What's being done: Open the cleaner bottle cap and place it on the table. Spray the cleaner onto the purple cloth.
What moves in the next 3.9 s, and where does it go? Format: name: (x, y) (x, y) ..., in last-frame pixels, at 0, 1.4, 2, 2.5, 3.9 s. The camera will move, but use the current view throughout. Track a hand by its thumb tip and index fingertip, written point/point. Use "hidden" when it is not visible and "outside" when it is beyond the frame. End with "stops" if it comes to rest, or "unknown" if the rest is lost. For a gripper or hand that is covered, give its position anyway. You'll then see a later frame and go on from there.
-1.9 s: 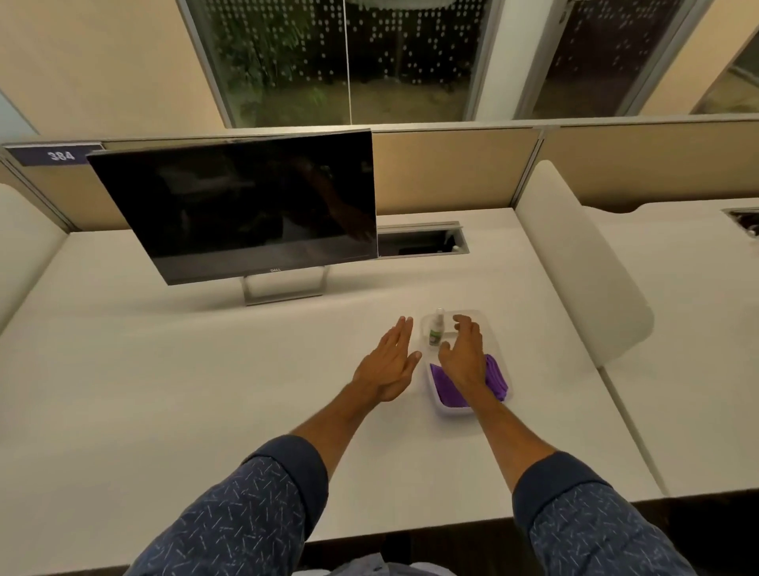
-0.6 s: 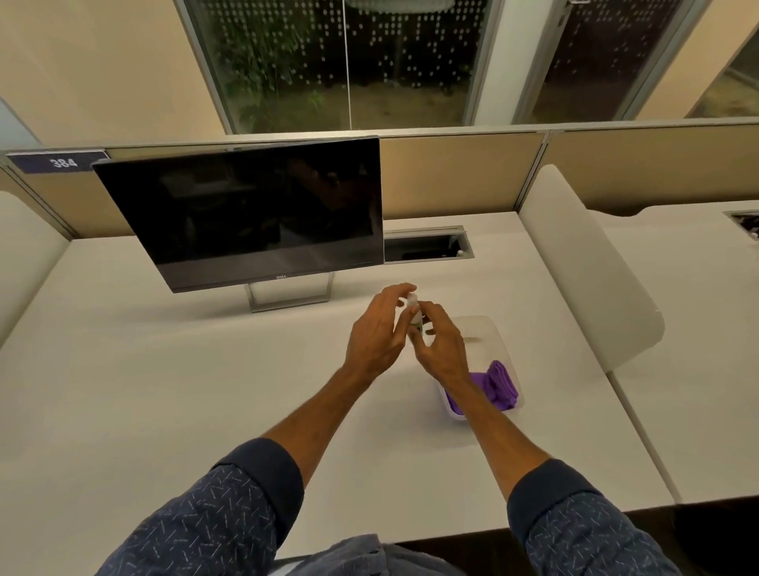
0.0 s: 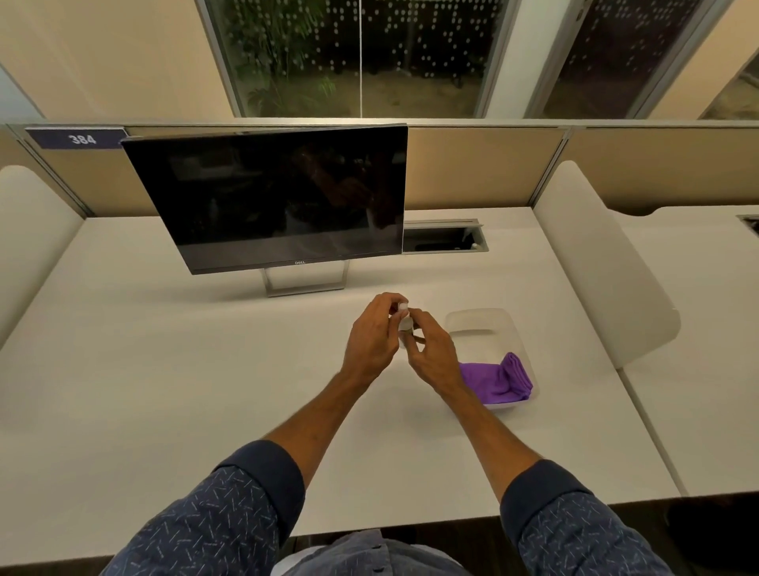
small spray bottle: (407, 325) (422, 340) (439, 341) (539, 383) (560, 365)
small clear bottle cap: (403, 308) (386, 350) stops
purple cloth: (496, 381) (496, 381) (496, 381) (496, 381) (506, 353)
left hand: (402, 311)/(400, 304) (385, 349)/(386, 343) (404, 334)/(406, 324) (492, 353)/(497, 343) (516, 336)/(502, 335)
right hand: (404, 328)/(405, 315) (421, 342)/(424, 329) (434, 347)/(445, 327) (527, 382)/(547, 369) (562, 360)/(552, 354)

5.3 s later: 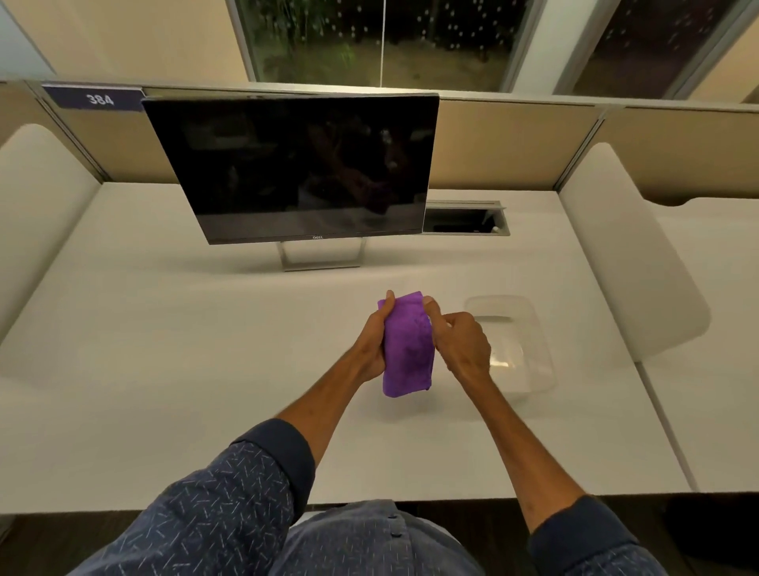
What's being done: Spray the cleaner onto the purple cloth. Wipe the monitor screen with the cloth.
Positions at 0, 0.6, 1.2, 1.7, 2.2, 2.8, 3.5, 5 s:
purple cloth: (408, 344) (404, 345) (404, 344) (381, 329) (358, 326) (367, 333) (330, 324) (177, 129)
left hand: (398, 297)/(417, 314) (396, 298)/(419, 315) (397, 297)/(416, 314) (364, 285)/(389, 301) (341, 283)/(370, 297) (348, 288)/(375, 303) (317, 272)/(345, 292) (131, 113)/(143, 91)
right hand: (429, 296)/(437, 339) (426, 298)/(441, 337) (430, 298)/(444, 336) (440, 314)/(444, 316) (432, 324)/(439, 325) (430, 355)/(450, 321) (364, 289)/(334, 303) (206, 156)/(161, 133)

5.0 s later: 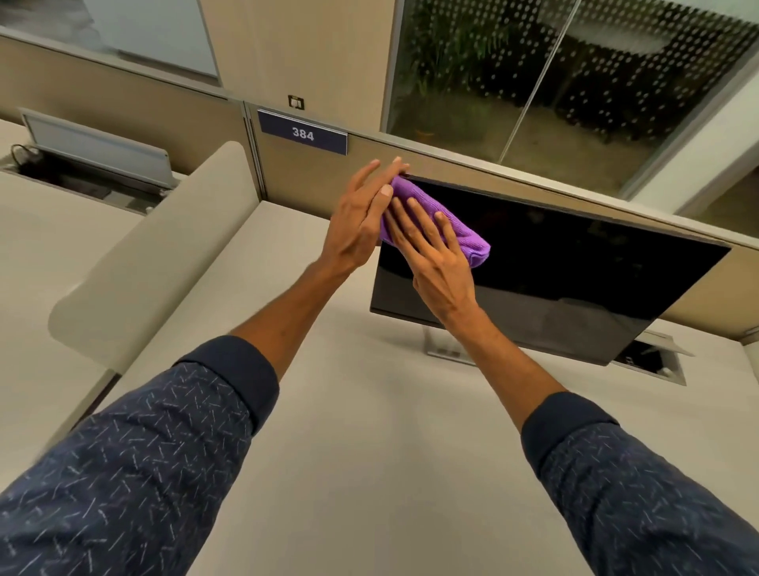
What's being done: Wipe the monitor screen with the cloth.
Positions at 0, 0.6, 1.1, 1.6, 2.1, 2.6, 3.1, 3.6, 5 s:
purple cloth: (436, 223) (411, 307) (433, 276) (440, 251) (516, 235) (466, 239) (634, 251) (461, 252) (486, 267)
left hand: (385, 190)/(397, 166) (385, 190)/(394, 166) (389, 191)/(397, 168) (413, 185)/(422, 157) (438, 188)/(451, 174) (435, 193)/(446, 177) (436, 188)/(449, 174) (435, 190)/(446, 176) (439, 197)/(448, 178)
right hand: (432, 244)/(399, 211) (420, 325)/(376, 305) (434, 298)/(399, 274) (429, 275)/(415, 237) (511, 262)/(534, 228) (422, 256)/(429, 217) (611, 279)/(658, 238) (449, 271)/(427, 236) (484, 299)/(472, 254)

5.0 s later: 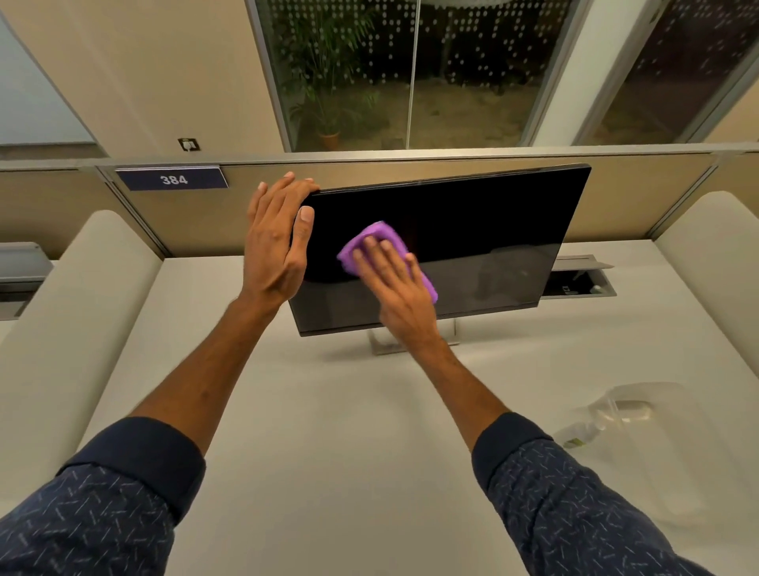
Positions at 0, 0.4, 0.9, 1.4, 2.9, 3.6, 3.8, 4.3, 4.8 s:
purple cloth: (387, 255) (530, 237) (346, 292) (521, 260) (452, 297) (500, 303) (451, 307) (516, 277) (384, 310)
right hand: (397, 286)/(366, 248) (521, 247)/(557, 225) (347, 316)/(307, 296) (510, 265)/(541, 246) (432, 313)/(462, 276) (486, 316)/(527, 297) (430, 326)/(453, 286) (501, 291)/(542, 265) (394, 335)/(354, 306)

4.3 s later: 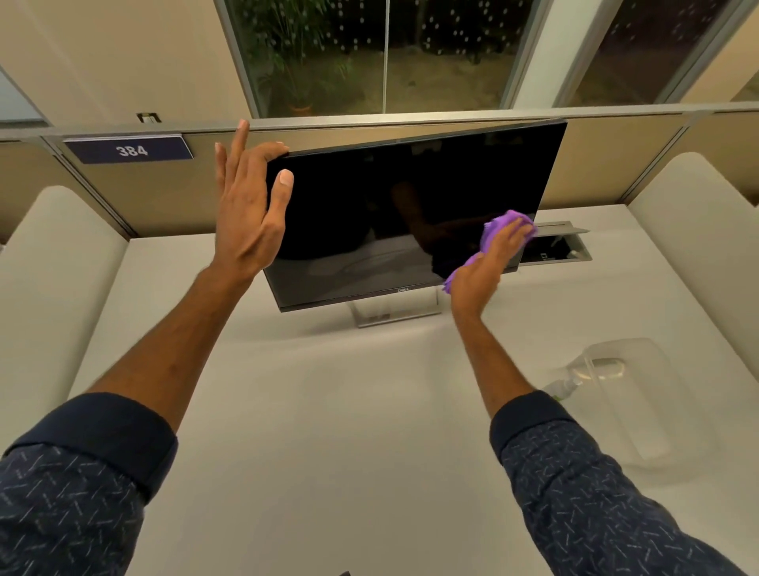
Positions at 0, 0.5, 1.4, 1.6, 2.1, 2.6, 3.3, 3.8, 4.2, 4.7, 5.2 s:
purple cloth: (495, 240) (363, 279) (284, 165) (289, 193) (315, 269) (313, 250) (332, 180) (362, 267) (362, 184) (385, 227) (409, 262)
left hand: (283, 167)/(286, 152) (274, 174)/(284, 150) (196, 168)/(221, 152) (193, 173)/(224, 158) (191, 172)/(222, 155) (214, 177)/(221, 152) (247, 165)/(250, 137) (263, 171)/(266, 142) stops
right hand: (480, 255)/(520, 227) (375, 304)/(333, 276) (297, 193)/(236, 163) (300, 226)/(242, 206) (332, 277)/(275, 291) (330, 266)/(269, 269) (337, 211)/(291, 187) (377, 276)/(322, 284) (374, 201)/(325, 184) (401, 240)/(350, 231) (427, 275)/(374, 274)

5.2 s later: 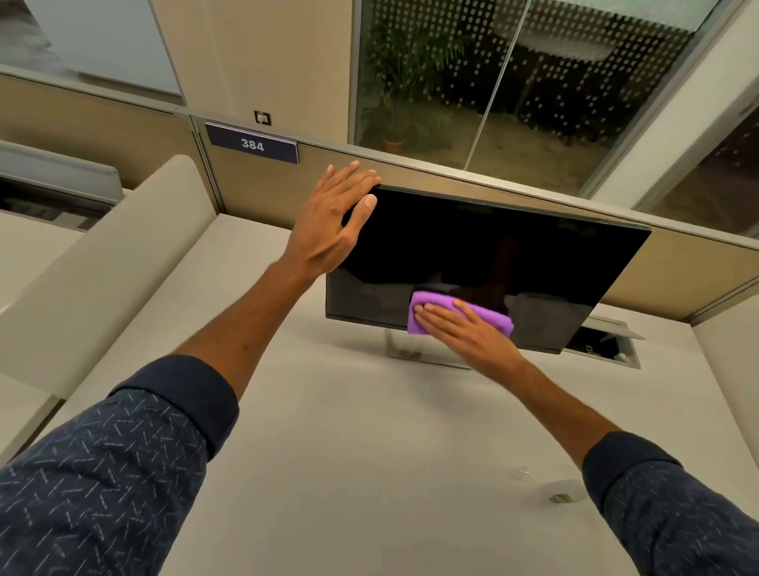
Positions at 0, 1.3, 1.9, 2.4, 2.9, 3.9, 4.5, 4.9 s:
purple cloth: (459, 314) (531, 234) (527, 285) (529, 317) (553, 250) (579, 249) (608, 249) (601, 259)
left hand: (369, 194)/(375, 173) (441, 197)/(444, 184) (443, 200)/(445, 183) (444, 199)/(444, 184) (445, 202)/(446, 184) (443, 207)/(449, 187) stops
right hand: (472, 330)/(424, 314) (539, 254)/(510, 221) (535, 303)/(494, 283) (543, 335)/(496, 315) (562, 273)/(546, 232) (545, 271)/(603, 247) (568, 267)/(629, 249) (570, 279)/(625, 261)

